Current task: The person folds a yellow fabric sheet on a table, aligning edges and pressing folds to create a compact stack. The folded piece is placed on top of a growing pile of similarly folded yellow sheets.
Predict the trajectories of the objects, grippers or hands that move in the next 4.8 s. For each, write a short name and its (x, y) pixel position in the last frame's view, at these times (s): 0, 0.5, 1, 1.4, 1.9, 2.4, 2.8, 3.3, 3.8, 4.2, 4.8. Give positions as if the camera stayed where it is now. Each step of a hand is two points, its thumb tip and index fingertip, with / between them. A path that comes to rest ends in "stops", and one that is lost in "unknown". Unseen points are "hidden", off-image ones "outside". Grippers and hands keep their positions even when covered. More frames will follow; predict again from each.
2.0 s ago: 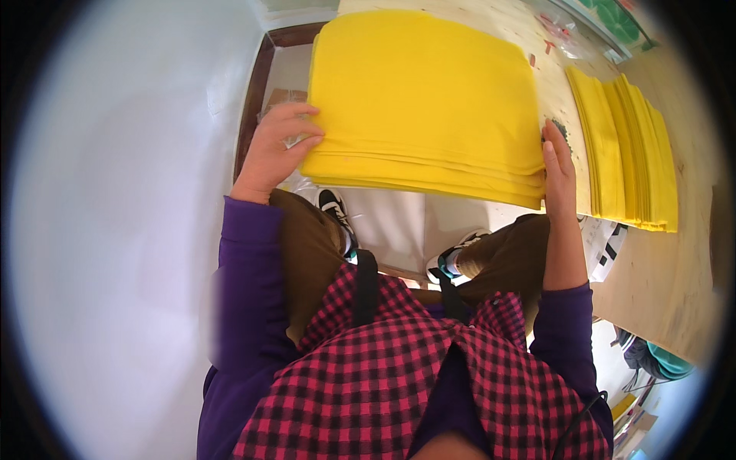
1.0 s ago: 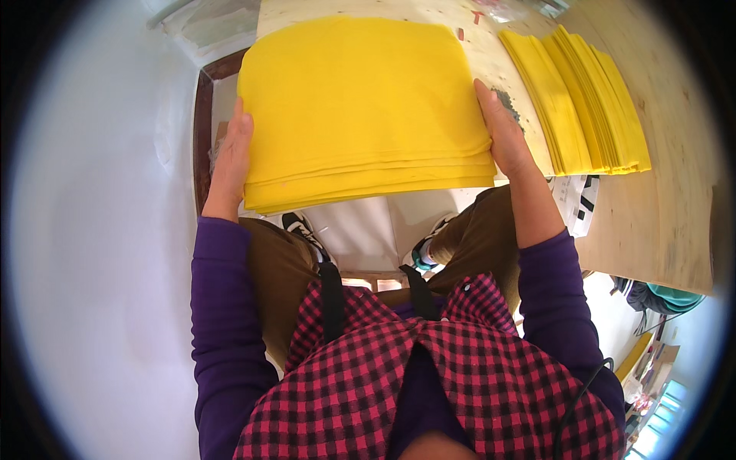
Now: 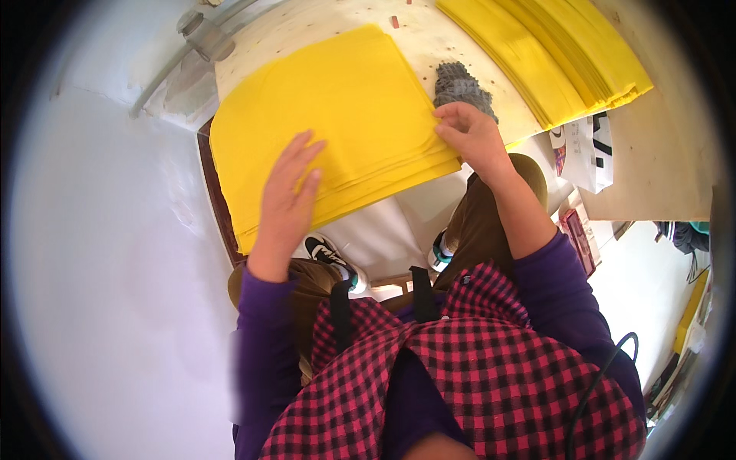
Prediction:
stack of yellow fabric sheets: (328, 130) (339, 125) stops
left hand: (317, 173)/(322, 144) (404, 154)/(407, 129) (389, 132)/(390, 127) (397, 144)/(396, 133) (388, 134)/(387, 126) (388, 130)/(387, 125) (392, 139)/(388, 128) (390, 138)/(390, 127) (398, 143)/(402, 124) stops
right hand: (438, 127)/(436, 118) (431, 131)/(429, 121) (429, 133)/(427, 116) (429, 131)/(426, 115) (433, 128)/(430, 105) (419, 127)/(418, 102) (412, 122)/(413, 114) (417, 124)/(420, 115) (421, 125)/(420, 112) (451, 124)/(444, 97) (450, 129)/(447, 122)

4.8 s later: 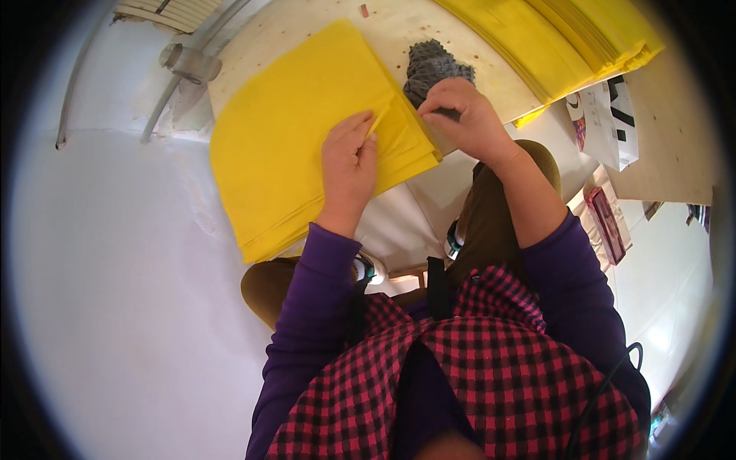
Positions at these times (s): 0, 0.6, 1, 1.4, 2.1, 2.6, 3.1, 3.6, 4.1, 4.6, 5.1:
gray textured rag: (437, 75) (437, 75) (437, 75) (437, 75) (437, 75) (437, 75) (437, 75) (437, 75) (434, 79) (401, 79) (401, 79)
left hand: (372, 136)/(373, 121) (372, 134)/(372, 123) (373, 133)/(375, 123) (372, 132)/(373, 124) (367, 139)/(341, 104) (351, 137)/(350, 109) (357, 141)/(373, 125) (359, 137)/(369, 119) stops
right hand: (429, 119)/(425, 111) (400, 131)/(404, 124) (405, 133)/(405, 122) (396, 128)/(397, 118) (364, 115)/(372, 108) (397, 88)/(392, 75) (369, 111)/(375, 104) (418, 78)/(422, 69) (428, 51)/(442, 60) (419, 94)/(417, 85) (406, 126)/(408, 121)

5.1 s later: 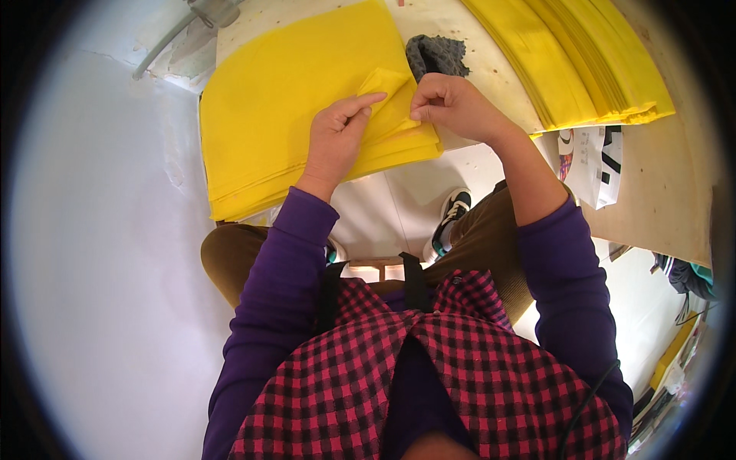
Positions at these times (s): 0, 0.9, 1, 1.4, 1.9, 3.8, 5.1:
gray textured rag: (435, 63) (435, 63) (433, 70) (462, 59) (444, 40) stops
left hand: (367, 111)/(381, 100) (375, 119)/(373, 88) (369, 118)/(369, 85) (364, 113)/(377, 86) (365, 113)/(383, 103) (382, 125)/(379, 115) (375, 117)/(370, 118)
right hand: (415, 115)/(417, 110) (410, 73)/(413, 60) (431, 63)/(434, 36) (491, 43)/(482, 26) (449, 55)/(453, 30) (406, 100)/(409, 100) (417, 103)/(420, 89)

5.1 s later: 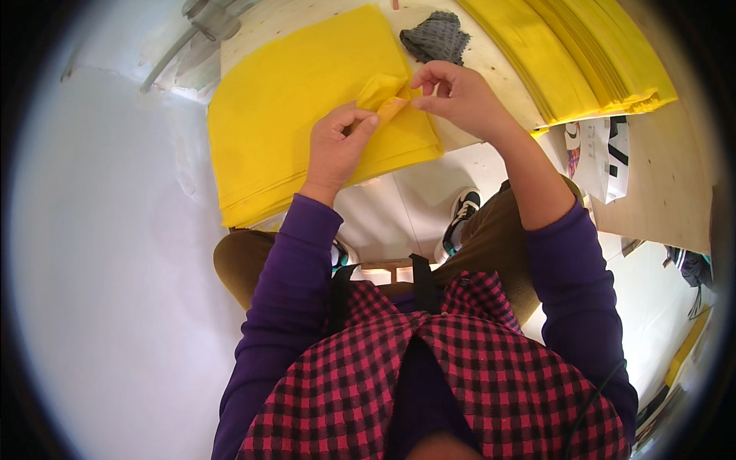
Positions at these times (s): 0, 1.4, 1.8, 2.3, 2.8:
right hand: (415, 105)/(418, 91) (426, 138)/(423, 126) (420, 119)/(421, 114) (402, 102)/(404, 97) (429, 107)/(432, 103)

